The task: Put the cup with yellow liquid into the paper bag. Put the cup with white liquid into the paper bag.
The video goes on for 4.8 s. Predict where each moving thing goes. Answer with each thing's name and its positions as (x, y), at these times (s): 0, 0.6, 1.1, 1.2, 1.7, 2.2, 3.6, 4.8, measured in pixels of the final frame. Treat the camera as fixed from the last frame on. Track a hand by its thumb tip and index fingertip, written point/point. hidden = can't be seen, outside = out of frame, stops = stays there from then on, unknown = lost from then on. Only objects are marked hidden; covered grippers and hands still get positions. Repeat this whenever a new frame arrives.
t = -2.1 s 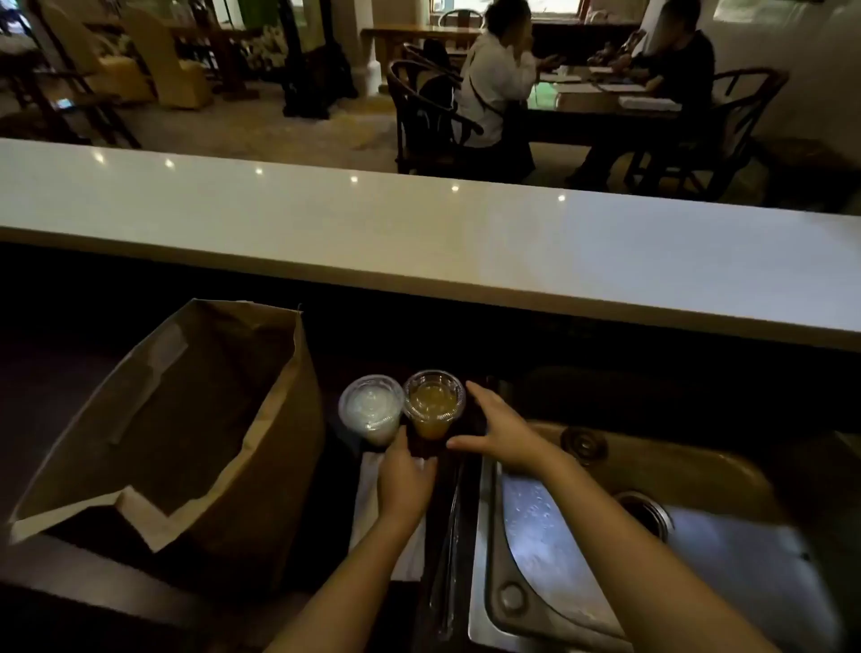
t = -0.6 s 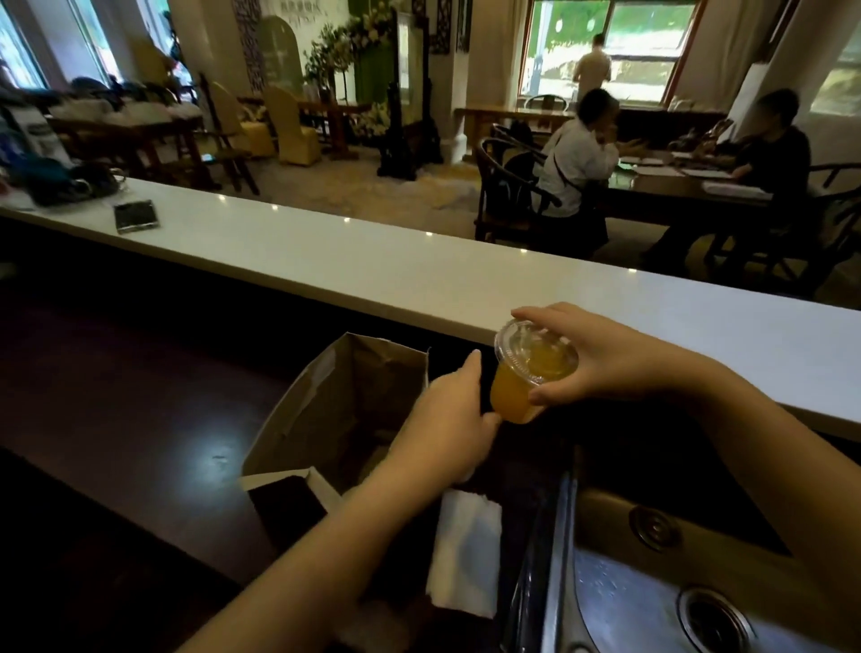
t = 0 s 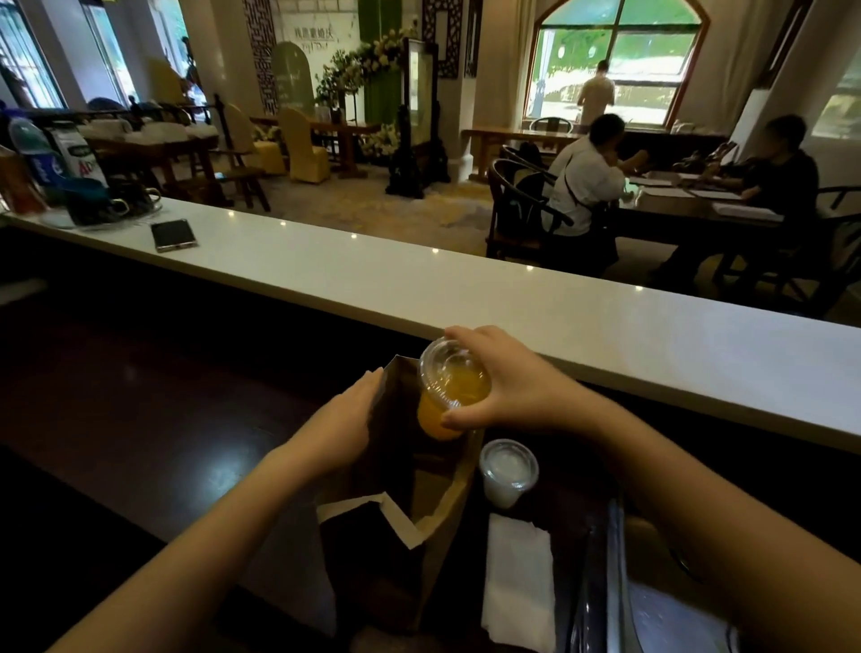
plastic cup of yellow liquid: (451, 388) (439, 446) (456, 482) (434, 493) (434, 535) (411, 537) (415, 523) (415, 523)
brown paper bag: (397, 491) (398, 489) (446, 518) (446, 519) (451, 533) (443, 521) (439, 546) (439, 546)
left hand: (368, 414)/(384, 358) (369, 403)/(382, 362) (402, 458)/(412, 403) (409, 456)/(411, 399) (409, 492)/(389, 414) (396, 512)/(383, 419) (398, 519)/(384, 407) (452, 543)/(415, 431)
right hand: (438, 418)/(440, 320) (426, 485)/(423, 384) (459, 519)/(433, 424) (443, 523)/(420, 440) (441, 571)/(423, 483) (419, 573)/(404, 488) (451, 518)/(428, 405) (486, 490)/(502, 431)

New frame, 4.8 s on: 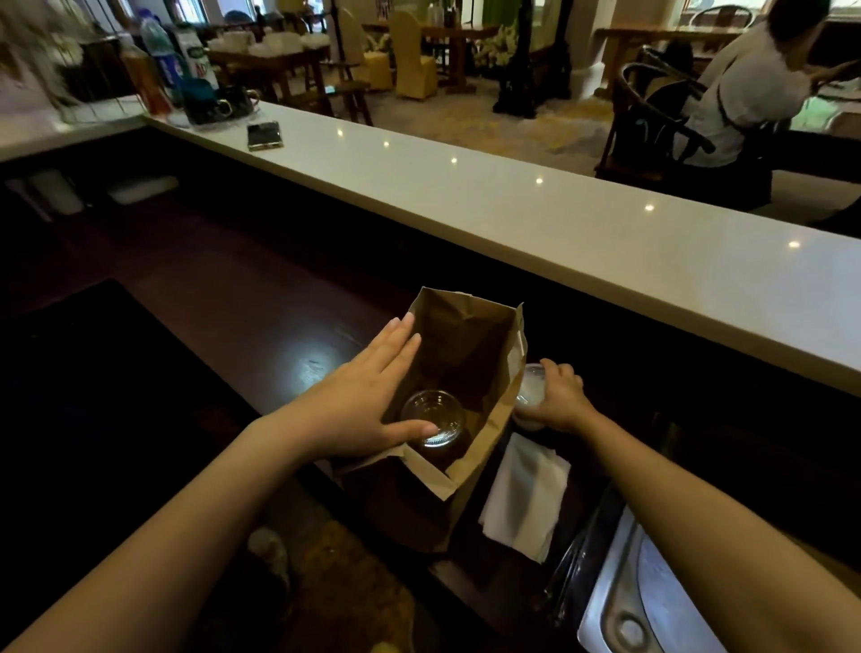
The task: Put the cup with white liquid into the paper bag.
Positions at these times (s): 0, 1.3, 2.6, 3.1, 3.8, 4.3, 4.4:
plastic cup of white liquid: (530, 393) (418, 425) (389, 489) (397, 468) (394, 469) (412, 465) (412, 465)
left hand: (438, 429)/(424, 324) (364, 477)/(366, 349) (353, 540)/(354, 378) (374, 517)/(371, 364) (387, 505)/(387, 359) (375, 491)/(385, 349) (381, 479)/(390, 343)
right hand: (510, 408)/(542, 358) (418, 473)/(410, 357) (392, 528)/(393, 430) (394, 498)/(410, 417) (404, 482)/(408, 428) (412, 446)/(412, 383) (430, 407)/(424, 365)

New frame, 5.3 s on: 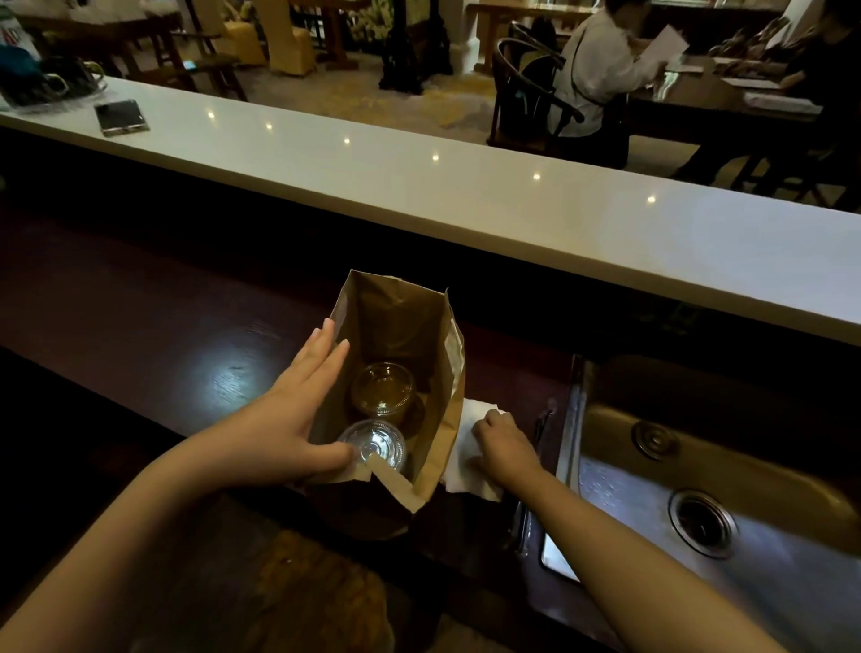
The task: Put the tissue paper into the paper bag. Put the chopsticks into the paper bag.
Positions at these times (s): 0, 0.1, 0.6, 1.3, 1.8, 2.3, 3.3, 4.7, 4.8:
white tissue paper: (471, 448) (469, 443) (495, 335) (332, 415) (358, 416) (341, 424) (333, 420) stops
wrapped black chopsticks: (530, 478) (530, 478) (530, 478) (530, 478) (530, 478) (530, 478) (530, 478) (492, 378) (471, 348)
left hand: (361, 459)/(353, 330) (364, 458)/(356, 331) (365, 447)/(351, 328) (340, 456)/(318, 332) (346, 475)/(325, 348) (345, 478)/(316, 347) (344, 459)/(309, 337) (357, 438)/(333, 331) (360, 440)/(332, 332)
right hand: (472, 456)/(478, 431) (478, 446)/(477, 432) (508, 328)/(504, 323) (350, 414)/(345, 392) (348, 474)/(337, 408) (341, 470)/(345, 385) (369, 371)/(373, 298) (491, 350)/(502, 332) (477, 304)/(486, 282)

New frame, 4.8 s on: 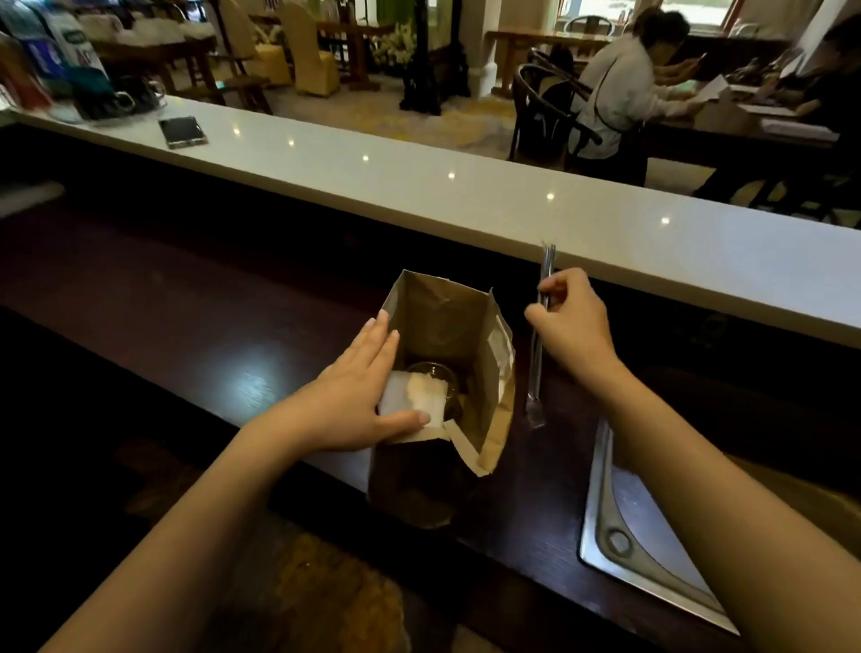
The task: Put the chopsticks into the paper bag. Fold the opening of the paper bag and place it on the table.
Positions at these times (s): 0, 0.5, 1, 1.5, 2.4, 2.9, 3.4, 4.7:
wrapped black chopsticks: (541, 337) (432, 240) (444, 238) (407, 297) (404, 416) (405, 416) (443, 374) hidden
brown paper bag: (439, 396) (439, 396) (439, 396) (439, 396) (439, 396) (439, 396) (447, 376) (511, 358)
left hand: (430, 421)/(400, 325) (433, 278)/(463, 292) (439, 279)/(469, 307) (415, 389)/(398, 314) (429, 456)/(390, 337) (426, 452)/(388, 335) (476, 449)/(459, 406) (413, 362)/(406, 348)
right hand: (530, 305)/(538, 285) (428, 231)/(436, 201) (453, 166)/(439, 165) (415, 307)/(404, 302) (415, 472)/(385, 415) (407, 466)/(386, 393) (468, 283)/(455, 266) (556, 313)/(571, 317)

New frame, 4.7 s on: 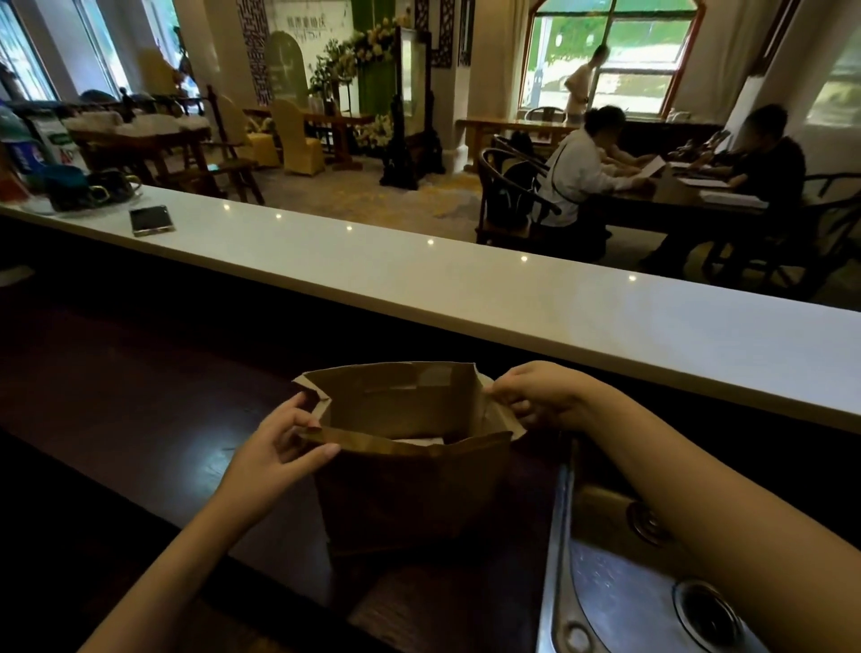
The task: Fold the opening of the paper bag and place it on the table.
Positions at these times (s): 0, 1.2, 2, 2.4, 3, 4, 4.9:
brown paper bag: (410, 458) (396, 453) (387, 451) (386, 447) (392, 436) (379, 446) (370, 441)
left hand: (337, 454)/(327, 440) (319, 376)/(325, 375) (311, 375)/(322, 369) (343, 373)/(343, 378) (331, 364)/(335, 359) (366, 386)/(381, 357) (325, 435)/(335, 422)
right hand: (485, 394)/(497, 399) (458, 378)/(457, 379) (462, 383)/(462, 385) (455, 387)/(454, 393) (455, 371)/(458, 366) (481, 372)/(477, 354) (468, 411)/(453, 401)

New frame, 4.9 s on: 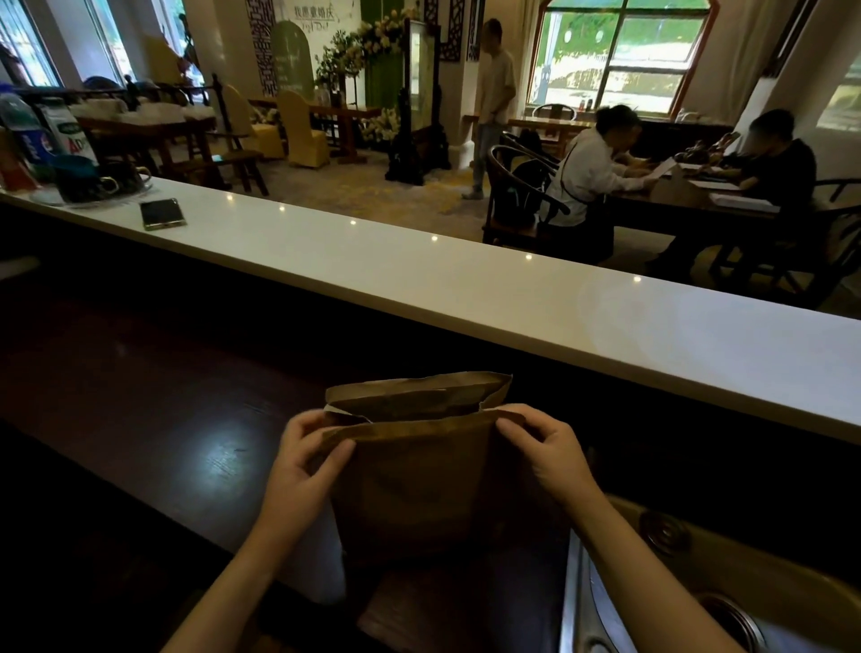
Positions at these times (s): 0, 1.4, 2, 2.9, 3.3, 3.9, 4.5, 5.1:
brown paper bag: (417, 466) (434, 488) (437, 498) (450, 480) (457, 481) (469, 453) (563, 266) (593, 196)
left hand: (351, 446)/(362, 433) (376, 398)/(383, 389) (407, 430)/(406, 436) (389, 393)/(389, 412) (396, 405)/(403, 423) (409, 364)/(415, 379) (512, 108)/(517, 132) (568, 73)/(561, 90)
right hand: (498, 424)/(483, 414) (502, 397)/(487, 401) (505, 421)/(506, 437) (523, 403)/(515, 425) (529, 401)/(524, 438) (545, 373)/(531, 389) (708, 137)/(687, 146) (716, 94)/(700, 107)

